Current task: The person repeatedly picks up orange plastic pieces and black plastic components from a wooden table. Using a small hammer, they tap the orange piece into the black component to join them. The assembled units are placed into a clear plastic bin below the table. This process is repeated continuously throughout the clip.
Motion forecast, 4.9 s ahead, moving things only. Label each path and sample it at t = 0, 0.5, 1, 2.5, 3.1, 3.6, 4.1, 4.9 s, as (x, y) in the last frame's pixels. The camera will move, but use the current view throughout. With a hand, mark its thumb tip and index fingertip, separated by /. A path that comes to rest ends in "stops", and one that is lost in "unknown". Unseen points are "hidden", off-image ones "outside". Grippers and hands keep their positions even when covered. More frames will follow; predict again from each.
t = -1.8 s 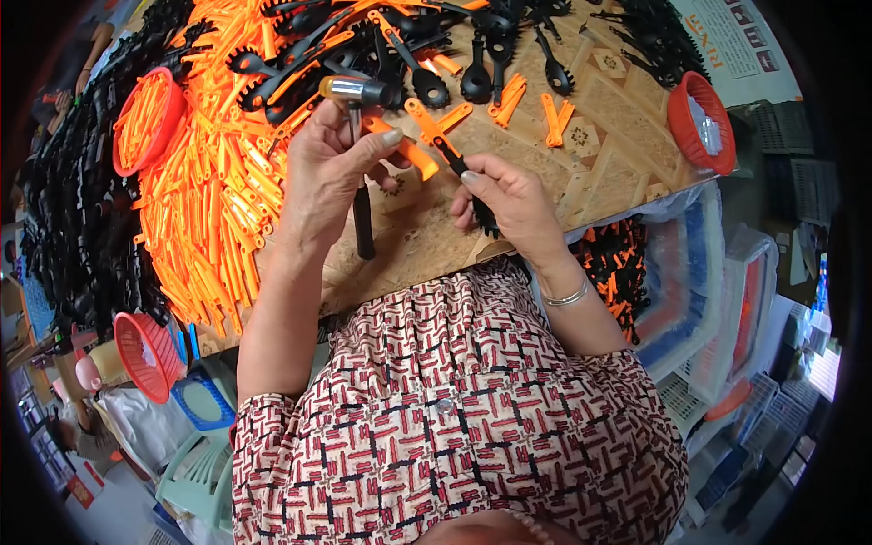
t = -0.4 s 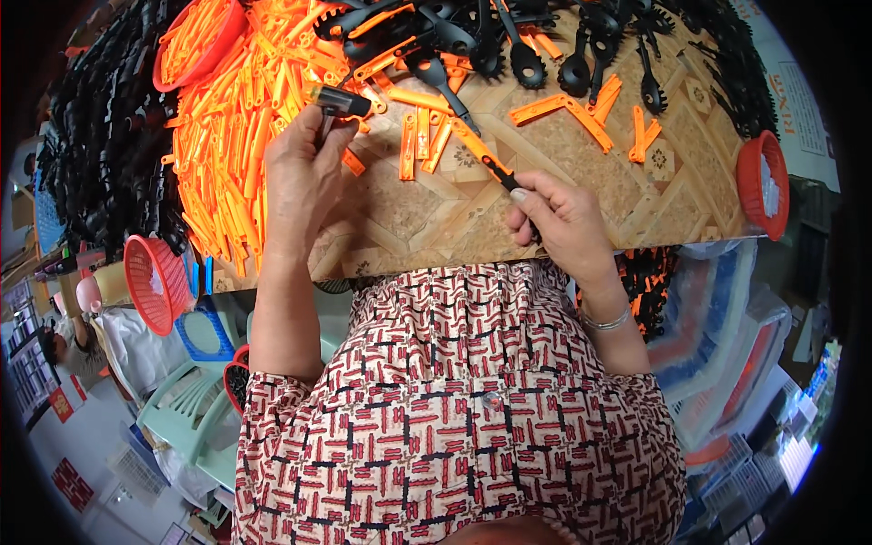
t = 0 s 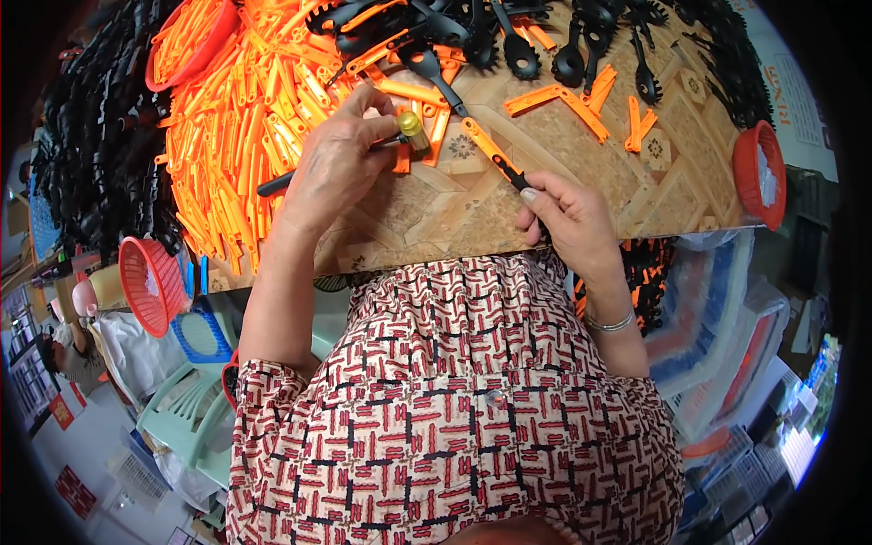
small hammer with black grip: (352, 155) (361, 134) (339, 127) (420, 145) (420, 147) (486, 178) (504, 228) (524, 218)
black pasta server with orange handle: (515, 177) (517, 173) (513, 174) (490, 191) (511, 200) (557, 251) (553, 245) (560, 247)
orange handle cover: (407, 128) (396, 131) (386, 134) (463, 176) (499, 189) (545, 219) (546, 205) (554, 208)
left hand: (390, 144)/(392, 130) (405, 126)/(404, 111) (386, 125)/(389, 109) (449, 185)/(471, 159) (462, 175)/(469, 154) (522, 189)/(528, 177) (497, 232)/(526, 193) (491, 246)/(557, 217)
right hand: (528, 194)/(514, 184) (530, 185)/(515, 178) (526, 186)/(513, 184) (496, 199)/(490, 216) (509, 214)/(523, 213) (552, 248)/(542, 266) (555, 235)/(541, 250) (562, 243)/(549, 250)

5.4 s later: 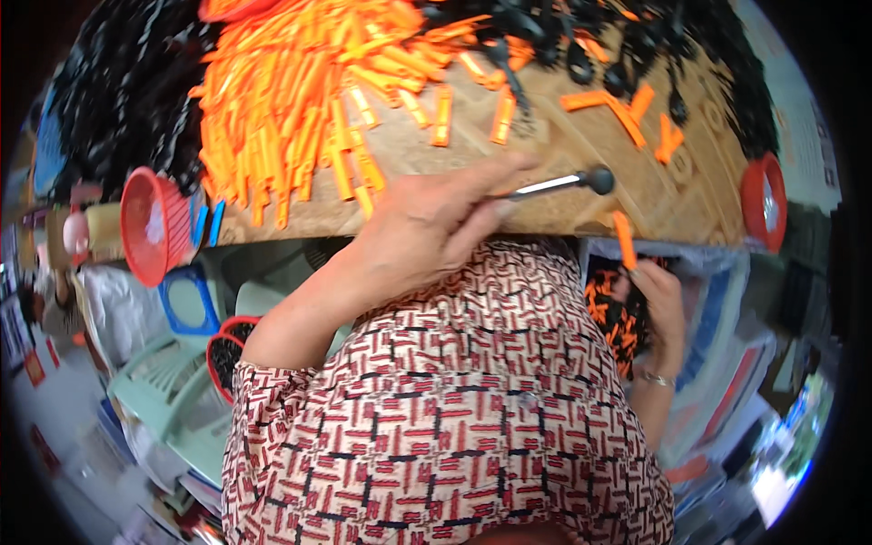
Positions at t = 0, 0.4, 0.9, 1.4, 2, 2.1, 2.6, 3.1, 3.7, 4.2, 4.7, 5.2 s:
small hammer with black grip: (497, 198) (385, 186) (370, 27) outside outside outside (321, 39) (382, 79) (380, 82) (520, 167) (511, 133) (528, 149)
black pasta server with orange handle: hidden hidden hidden hidden hidden hidden outside (661, 128) (554, 203) (617, 175) (597, 163) (565, 219)
orange handle cover: (414, 109) (414, 109) (414, 109) (414, 109) (414, 109) (414, 109) (414, 109) (414, 109) (412, 84) (570, 186) (560, 154) (575, 173)
left hand: (499, 209)/(523, 161) (415, 192)/(392, 135) (399, 27)/outside (416, 5)/outside outside outside (341, 22)/(347, 20) (418, 82)/(404, 68) (395, 85)/(393, 66) (549, 192)/(555, 165) (534, 155)/(529, 142) (541, 177)/(554, 159)
right hand: (632, 271)/(623, 277) (636, 184)/(641, 158) (486, 49)/outside (556, 35)/outside outside outside outside (627, 105)/(616, 63) (552, 208)/(548, 166) (632, 166)/(673, 150) (633, 201)/(659, 174) (567, 232)/(563, 244)

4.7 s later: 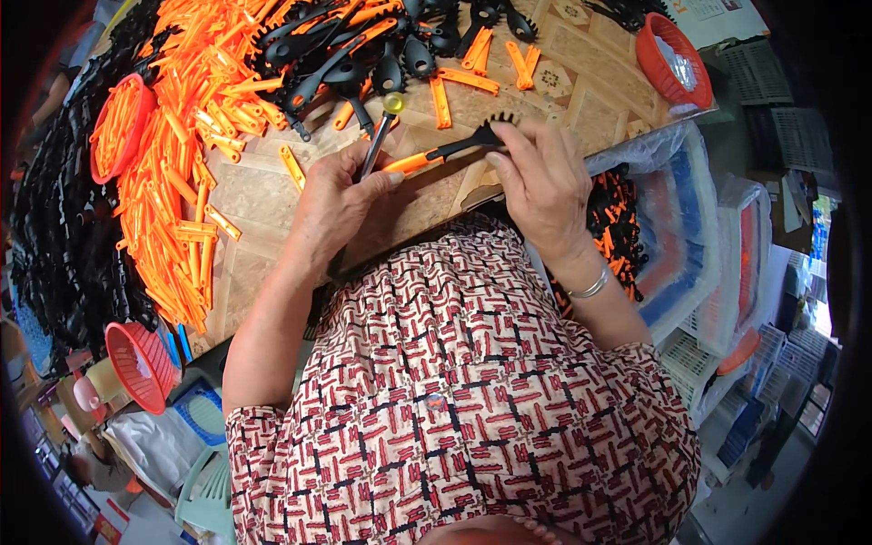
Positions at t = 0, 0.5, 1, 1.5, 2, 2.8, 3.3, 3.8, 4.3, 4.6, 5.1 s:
small hammer with black grip: (365, 173) (375, 179) (413, 188) (422, 191) (400, 204) (403, 214) (309, 168) (298, 183) (318, 206) (288, 202) (274, 201)
black pasta server with orange handle: (447, 150) (456, 215) (468, 222) (473, 219) (491, 219) (484, 217) hidden hidden hidden hidden hidden
orange handle cover: (403, 166) (412, 177) (448, 206) (456, 201) (468, 187) (459, 184) hidden hidden hidden hidden hidden
orange handle cover: (440, 102) (440, 102) (440, 102) (440, 102) (440, 102) (440, 102) (440, 102) (463, 113) (352, 204) (344, 195) (326, 185)
black pasta server with orange handle: (343, 54) (343, 54) (343, 54) (343, 54) (343, 54) (343, 54) (343, 54) (343, 54) (343, 54) (343, 54) (347, 30)
left hand: (394, 179)/(386, 170) (398, 196)/(405, 172) (433, 203)/(430, 193) (454, 194)/(451, 180) (392, 222)/(424, 181) (388, 229)/(432, 197) (314, 177)/(307, 150) (306, 193)/(296, 163) (352, 197)/(350, 185) (317, 190)/(322, 192) (302, 184)/(306, 187)
right hand: (501, 160)/(501, 119) (463, 226)/(469, 238) (468, 228)/(473, 241) (463, 213)/(470, 238) (482, 208)/(478, 234) (479, 216)/(474, 229) (563, 128)/(569, 125) (476, 125)/(494, 121) (385, 211)/(386, 196) (401, 94)/(400, 81) (373, 27)/(344, 18)

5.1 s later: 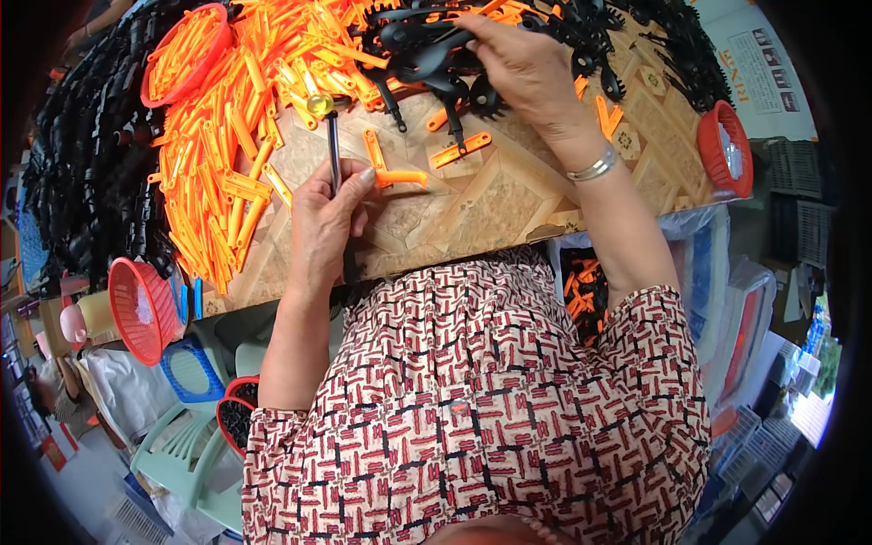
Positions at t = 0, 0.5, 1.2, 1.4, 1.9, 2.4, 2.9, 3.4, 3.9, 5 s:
small hammer with black grip: (337, 177) (449, 163) (492, 173) (496, 176) (493, 182) (476, 212) (480, 226) (386, 188) (335, 197) (312, 97)
orange handle cover: (398, 177) (457, 188) (541, 209) (536, 209) (533, 211) (527, 212) (525, 210) hidden hidden hidden
black pasta server with orange handle: (466, 35) (559, 202) (541, 245) (549, 247) (550, 247) (542, 251) (540, 252) hidden hidden hidden
left hand: (372, 169)/(371, 172) (458, 168)/(451, 160) (522, 194)/(514, 183) (526, 195)/(517, 186) (513, 185)/(511, 160) (464, 229)/(490, 192) (448, 242)/(496, 217) (385, 204)/(387, 176) (335, 213)/(331, 186) (326, 96)/(319, 87)
right hand: (483, 40)/(461, 21) (554, 212)/(542, 184) (528, 254)/(524, 241) (527, 250)/(520, 253) (530, 235)/(522, 260) (529, 236)/(518, 259) (529, 242)/(519, 257) (637, 203)/(645, 199) (426, 24)/(453, 24) (379, 110)/(383, 91)

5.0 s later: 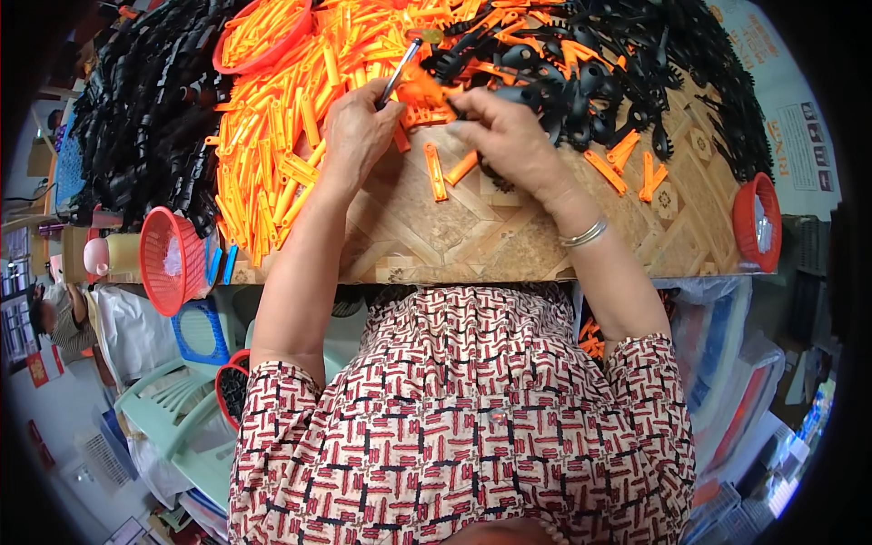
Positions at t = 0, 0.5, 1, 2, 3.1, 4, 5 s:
small hammer with black grip: (383, 99) (381, 112) (377, 152) (506, 211) (501, 223) (498, 214) (459, 255)
black pasta server with orange handle: (456, 112) (530, 73) (593, 110) (542, 261) (532, 288) stops
orange handle cover: hidden hidden (403, 168) (527, 242) (520, 254) (519, 248) (523, 245)
left hand: (397, 101)/(391, 91) (399, 115)/(400, 91) (384, 164)/(389, 148) (529, 225)/(521, 217) (525, 239)/(515, 235) (522, 232)/(513, 230) (440, 265)/(470, 240)
right hand: (447, 128)/(453, 110) (517, 74)/(510, 66) (577, 114)/(582, 96) (547, 269)/(545, 286) (532, 286)/(527, 306) (523, 284)/(517, 302) (530, 273)/(519, 293)

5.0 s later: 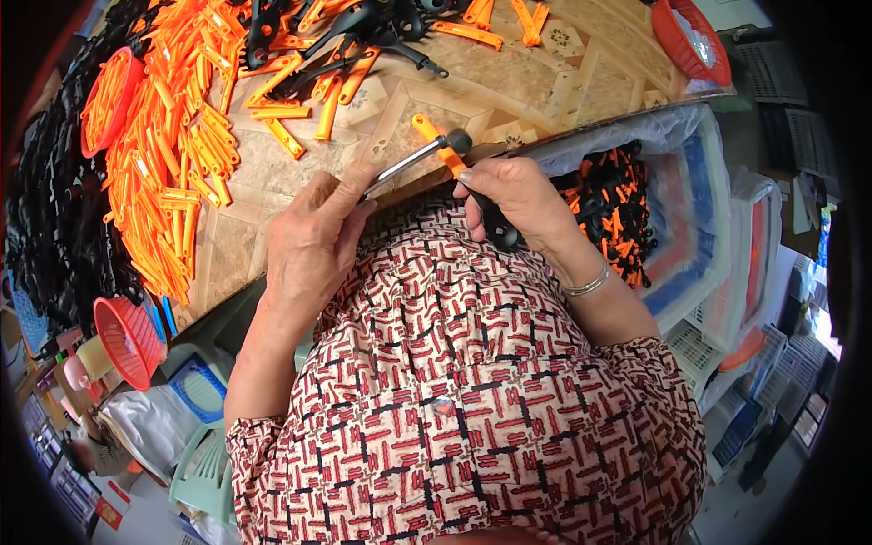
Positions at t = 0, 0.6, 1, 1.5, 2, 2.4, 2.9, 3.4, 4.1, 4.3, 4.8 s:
small hammer with black grip: (371, 185) (372, 201) (258, 176) (230, 180) (225, 182) (247, 114) (283, 93) (264, 96) (340, 82) (342, 86) (274, 99)
black pasta server with orange handle: (470, 183) (469, 180) (589, 179) hidden hidden hidden hidden hidden hidden hidden hidden
orange handle cover: (440, 146) (440, 145) (561, 166) hidden hidden hidden hidden hidden hidden hidden hidden
black pasta server head: hidden hidden hidden hidden outside (470, 53) (441, 125) (404, 121) (424, 113) (424, 113) (405, 128)
orange handle cover: (328, 109) (328, 109) (328, 109) (328, 109) (328, 109) (328, 109) (328, 109) (328, 109) (349, 100) (354, 98) (319, 119)
left hand: (357, 206)/(372, 163) (364, 227)/(372, 183) (263, 194)/(259, 162) (246, 188)/(238, 164) (244, 171)/(234, 161) (267, 102)/(254, 97) (292, 101)/(282, 91) (298, 82)/(301, 77) (349, 99)/(332, 87) (350, 100)/(331, 95) (316, 105)/(305, 91)
right hand: (460, 171)/(460, 198) (462, 171)/(461, 196) (592, 173)/(597, 178) (342, 68)/(351, 55) (392, 4)/outside (475, 49)/(423, 34) (424, 109)/(403, 75) (394, 102)/(371, 87) (418, 98)/(399, 80) (415, 99)/(397, 84) (399, 117)/(384, 116)

